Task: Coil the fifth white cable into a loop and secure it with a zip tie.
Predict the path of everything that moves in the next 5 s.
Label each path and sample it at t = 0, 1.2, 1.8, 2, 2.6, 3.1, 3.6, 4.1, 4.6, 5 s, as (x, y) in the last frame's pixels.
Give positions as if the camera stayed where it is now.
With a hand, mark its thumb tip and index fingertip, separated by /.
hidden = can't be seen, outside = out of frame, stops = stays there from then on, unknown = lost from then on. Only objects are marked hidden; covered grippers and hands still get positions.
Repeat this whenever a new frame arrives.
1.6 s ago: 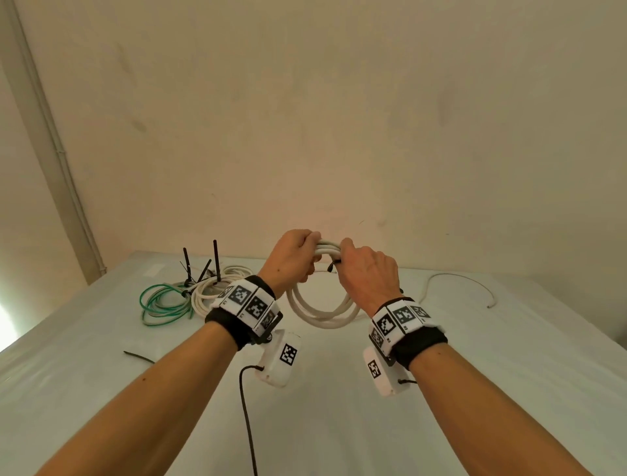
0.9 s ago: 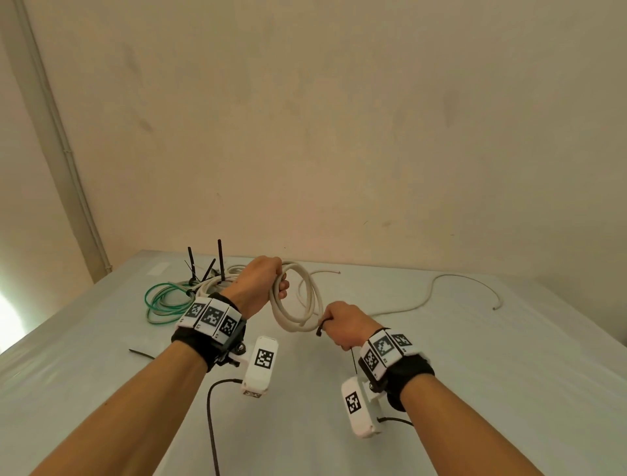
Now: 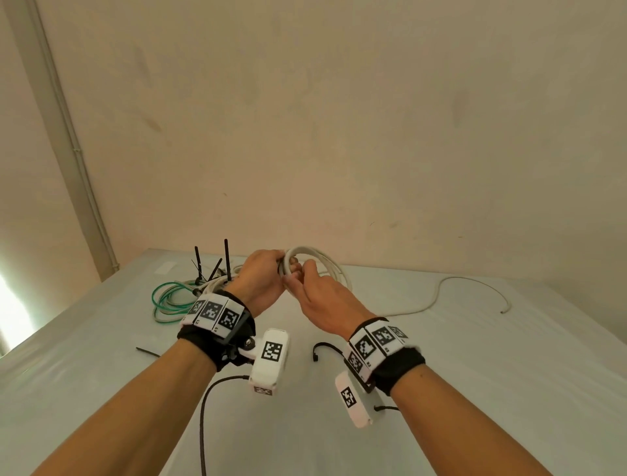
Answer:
thick white cable: (317, 271) (321, 239) (315, 266) (312, 266) (311, 297) (300, 300) (318, 305) (328, 284) (329, 291) (334, 299)
left hand: (282, 255)/(296, 259) (317, 245)/(323, 238) (315, 258)/(309, 243) (312, 259)/(312, 240) (308, 255)/(321, 263) (296, 252)/(310, 261) (315, 251)/(321, 267) (290, 230)/(298, 241) (325, 261)/(312, 279) (324, 271)/(324, 295)
right hand: (281, 279)/(299, 277) (320, 232)/(307, 232) (319, 251)/(302, 265) (318, 259)/(320, 261) (323, 255)/(327, 259) (340, 258)/(342, 267) (326, 269)/(335, 272) (329, 251)/(346, 267) (336, 258)/(340, 273) (330, 255)/(342, 275)

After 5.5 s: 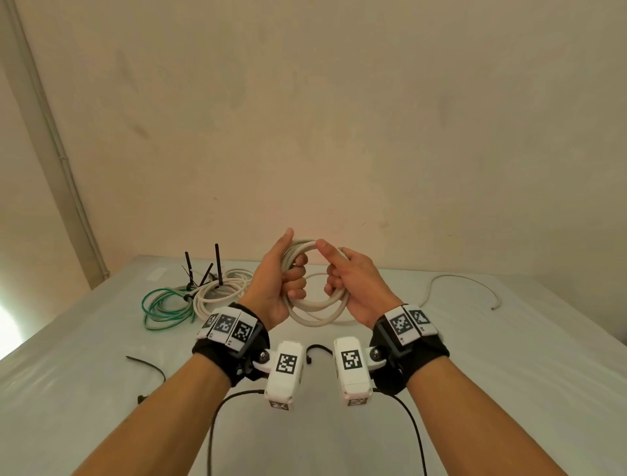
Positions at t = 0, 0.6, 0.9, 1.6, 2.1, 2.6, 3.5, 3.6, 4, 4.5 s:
thick white cable: (315, 284) (308, 308) (281, 310) (269, 298) (285, 288) (290, 291) (289, 301) (287, 302) (290, 302) (300, 284)
black zip tie: (321, 347) (321, 347) (321, 347) (308, 271) (309, 249) (298, 252) (293, 253) (289, 253) (293, 257) (298, 278)
left hand: (293, 230)/(298, 263) (310, 249)/(300, 275) (289, 260)/(270, 283) (263, 242)/(268, 277) (269, 238)/(268, 253) (274, 247)/(293, 267) (294, 259)/(306, 262) (293, 260)/(302, 265) (297, 261)/(299, 266) (295, 258)/(300, 255)
right hand: (318, 241)/(327, 258) (314, 248)/(318, 276) (332, 270)/(316, 297) (323, 276)/(330, 274) (309, 258)/(317, 265) (295, 266)/(311, 261) (317, 255)/(313, 259) (316, 255)/(313, 259) (314, 250)/(312, 257) (313, 254)/(311, 263)

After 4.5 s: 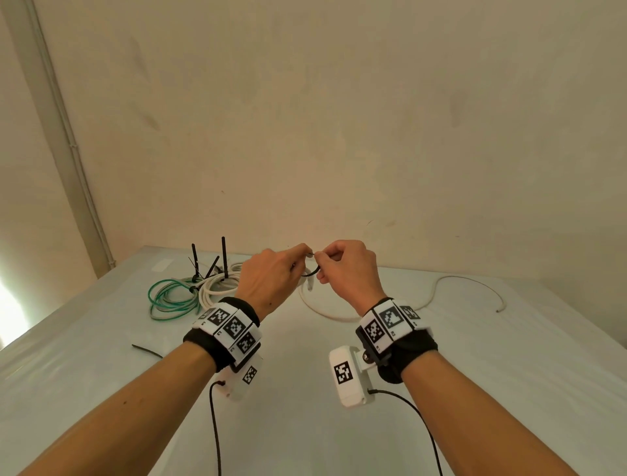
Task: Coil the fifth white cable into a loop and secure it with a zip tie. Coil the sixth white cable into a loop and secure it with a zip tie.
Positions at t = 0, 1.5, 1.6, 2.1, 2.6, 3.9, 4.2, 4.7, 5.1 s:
thick white cable: (307, 280) (309, 289) (311, 288) (324, 290) (340, 281) (314, 281) (296, 298) (208, 299) (204, 296)
black zip tie: (312, 272) (325, 257) (326, 259) (330, 248) (332, 246) (304, 229) (294, 248) (233, 266) (237, 269)
left hand: (302, 253)/(308, 251) (325, 237)/(330, 248) (328, 237)/(333, 241) (324, 249)/(332, 257) (327, 243)/(330, 254) (305, 234)/(311, 241) (291, 268)/(295, 274) (220, 282)/(216, 283) (189, 301)/(192, 297)
right hand: (321, 251)/(319, 259) (335, 237)/(332, 242) (336, 236)/(332, 239) (348, 229)/(343, 231) (334, 233)/(330, 237) (317, 244)/(316, 262) (304, 253)/(304, 275) (250, 302)/(249, 297) (248, 299)/(265, 295)

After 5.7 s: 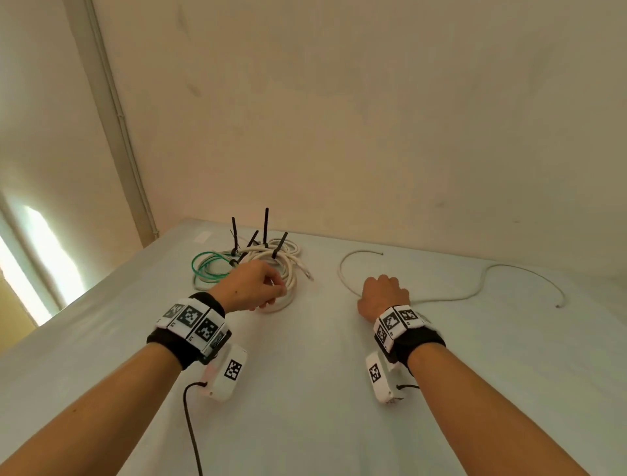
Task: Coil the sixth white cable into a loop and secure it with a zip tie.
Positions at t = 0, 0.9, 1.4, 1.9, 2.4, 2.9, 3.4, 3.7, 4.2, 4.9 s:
thin white cable: (451, 299) (406, 301) (431, 272) (424, 230) (422, 236) (418, 243) (417, 246) (421, 245) (422, 252) (421, 261)
left hand: (283, 288)/(279, 293) (341, 214)/(356, 216) (351, 224)/(362, 232) (355, 234)/(368, 238) (345, 230)/(351, 234) (342, 224)/(354, 232) (341, 217)/(352, 228) (335, 229)/(335, 233) (345, 221)/(358, 235) (367, 231)/(361, 241)
right hand: (364, 296)/(368, 289) (393, 233)/(409, 205) (410, 233)/(390, 238) (367, 248)/(366, 251) (377, 248)/(370, 252) (389, 235)/(386, 245) (381, 248)/(373, 256) (378, 249)/(372, 258) (380, 263)/(388, 260) (417, 247)/(404, 245)

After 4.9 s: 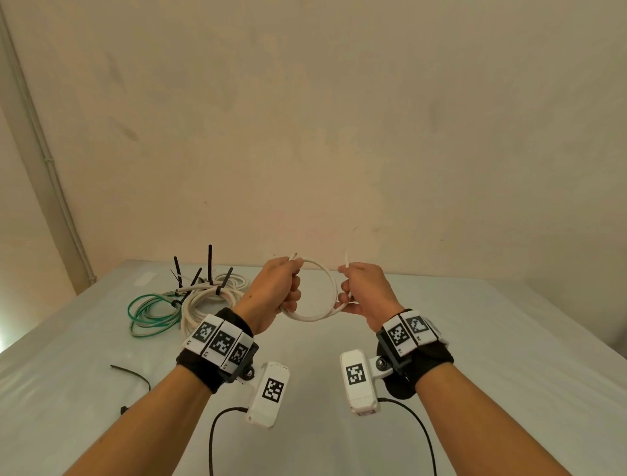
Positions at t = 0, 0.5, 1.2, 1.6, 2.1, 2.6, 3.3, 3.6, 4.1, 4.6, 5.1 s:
thin white cable: (315, 291) (305, 277) (320, 284) (320, 284) (299, 285) (297, 263) (318, 294) (318, 294) (314, 309) (309, 306) (305, 306)
left hand: (299, 262)/(293, 272) (316, 253)/(309, 271) (305, 255)/(310, 245) (308, 247)/(313, 261) (293, 245)/(292, 263) (267, 237)/(278, 256) (302, 269)/(299, 280) (303, 265)/(300, 269) (304, 272)/(313, 278) (306, 273)/(300, 285) (291, 276)/(289, 288)
right hand: (348, 273)/(337, 272) (336, 260)/(320, 270) (336, 265)/(319, 275) (339, 248)/(334, 263) (317, 270)/(319, 288) (319, 251)/(305, 276) (331, 267)/(323, 283) (330, 264)/(331, 285) (307, 258)/(308, 283) (317, 255)/(311, 269) (320, 253)/(315, 267)

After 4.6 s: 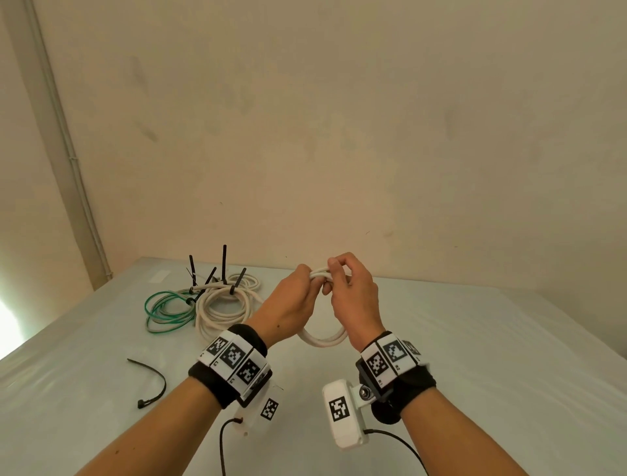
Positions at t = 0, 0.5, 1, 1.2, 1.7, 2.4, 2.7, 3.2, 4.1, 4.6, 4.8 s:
thin white cable: (323, 308) (319, 308) (320, 311) (322, 310) (304, 319) (313, 312) (306, 311) (309, 316) (123, 335) (131, 330) (161, 314)
black zip tie: (161, 377) (161, 377) (161, 377) (161, 377) (161, 377) (161, 377) (161, 377) (161, 377) (161, 377) (133, 360) (187, 329)
left hand: (321, 276)/(315, 288) (306, 278)/(304, 290) (294, 283)/(305, 286) (293, 276)/(305, 284) (302, 274)/(299, 289) (297, 281)/(304, 286) (299, 275)/(298, 282) (294, 276)/(310, 300) (136, 289)/(120, 309) (134, 286)/(124, 307) (154, 268)/(152, 292)
right hand: (333, 258)/(327, 272) (336, 256)/(330, 270) (353, 261)/(345, 274) (362, 268)/(348, 281) (317, 277)/(320, 294) (328, 288)/(319, 293) (315, 266)/(316, 292) (314, 267)/(311, 301) (175, 341)/(171, 350) (183, 357)/(185, 357) (230, 308)/(229, 317)

